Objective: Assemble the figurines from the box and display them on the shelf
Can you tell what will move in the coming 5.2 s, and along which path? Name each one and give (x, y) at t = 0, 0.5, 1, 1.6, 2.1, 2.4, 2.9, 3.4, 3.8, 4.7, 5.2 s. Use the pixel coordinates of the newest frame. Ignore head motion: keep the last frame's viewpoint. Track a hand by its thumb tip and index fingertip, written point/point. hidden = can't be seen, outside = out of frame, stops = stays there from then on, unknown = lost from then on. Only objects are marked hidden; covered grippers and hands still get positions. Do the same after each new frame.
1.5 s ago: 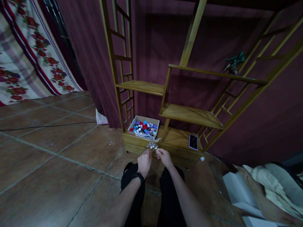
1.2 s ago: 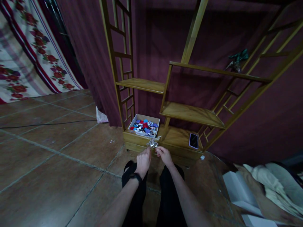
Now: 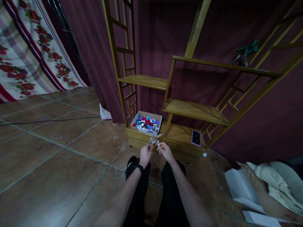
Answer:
small silver-white figurine: (154, 141) (154, 140) (154, 139) (155, 139) (156, 140) (156, 141) (155, 142) (158, 142) (161, 143) (161, 142) (158, 139)
left hand: (152, 148)/(153, 148) (152, 147)/(153, 147) (152, 147)/(152, 147) (153, 148)/(154, 146) (155, 148)/(155, 146) (154, 147)/(154, 146) (153, 147)/(152, 147) (155, 152)/(155, 150) (155, 155)/(158, 149) (154, 151)/(157, 146) (154, 146)/(155, 144)

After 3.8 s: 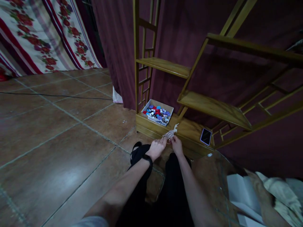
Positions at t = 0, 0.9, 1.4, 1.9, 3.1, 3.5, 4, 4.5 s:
small silver-white figurine: (170, 134) (170, 133) (167, 130) (169, 129) (175, 141) (179, 135) stops
left hand: (163, 145)/(167, 139) (162, 141)/(166, 137) (163, 136)/(164, 134) (166, 133)/(166, 134) (174, 149)/(172, 145) (178, 143)/(176, 140) (180, 142)/(177, 139) (178, 140)/(176, 140)
right hand: (171, 138)/(169, 139) (170, 138)/(169, 138) (169, 138)/(167, 137) (167, 137)/(166, 138) (180, 150)/(176, 146) (184, 146)/(180, 143) stops

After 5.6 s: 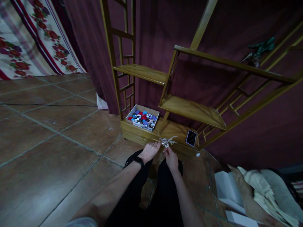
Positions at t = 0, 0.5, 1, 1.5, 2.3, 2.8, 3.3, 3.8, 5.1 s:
small silver-white figurine: (165, 143) (165, 142) (163, 140) (160, 139) (163, 139) stops

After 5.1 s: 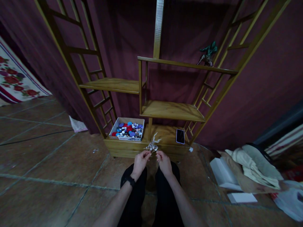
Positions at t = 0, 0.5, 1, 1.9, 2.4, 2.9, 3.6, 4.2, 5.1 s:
small silver-white figurine: (152, 146) (152, 146) (152, 145) (152, 146) (151, 146) (148, 147) (146, 148) (148, 146) (151, 146)
left hand: (151, 154)/(151, 153) (149, 154)/(150, 151) (149, 154)/(150, 151) (144, 157)/(148, 151) (145, 156)/(147, 153) (145, 151)/(147, 151) (148, 151)/(147, 154) stops
right hand: (159, 155)/(156, 155) (156, 154)/(154, 154) (156, 153)/(153, 153) (155, 155)/(153, 154) (154, 157)/(153, 156) (148, 160)/(147, 160) (150, 155)/(149, 154) (154, 153)/(150, 152) (156, 153)/(154, 152)

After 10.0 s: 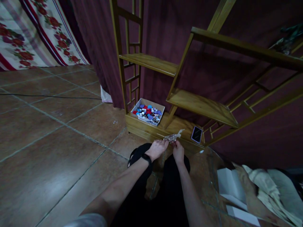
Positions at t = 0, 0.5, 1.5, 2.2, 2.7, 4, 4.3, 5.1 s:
small silver-white figurine: (172, 137) (171, 135) (166, 133) (167, 133) (170, 133) (171, 124) (172, 124) (175, 124)
left hand: (165, 146)/(168, 144) (165, 142)/(165, 143) (167, 138)/(165, 139) (167, 141)/(165, 140) (171, 144)/(170, 141) (173, 135)/(173, 135) (174, 136)/(174, 136) (175, 133)/(173, 132)
right hand: (174, 143)/(172, 142) (173, 144)/(171, 142) (170, 143)/(168, 140) (168, 142)/(165, 139) (172, 149)/(169, 149) (178, 142)/(173, 136) stops

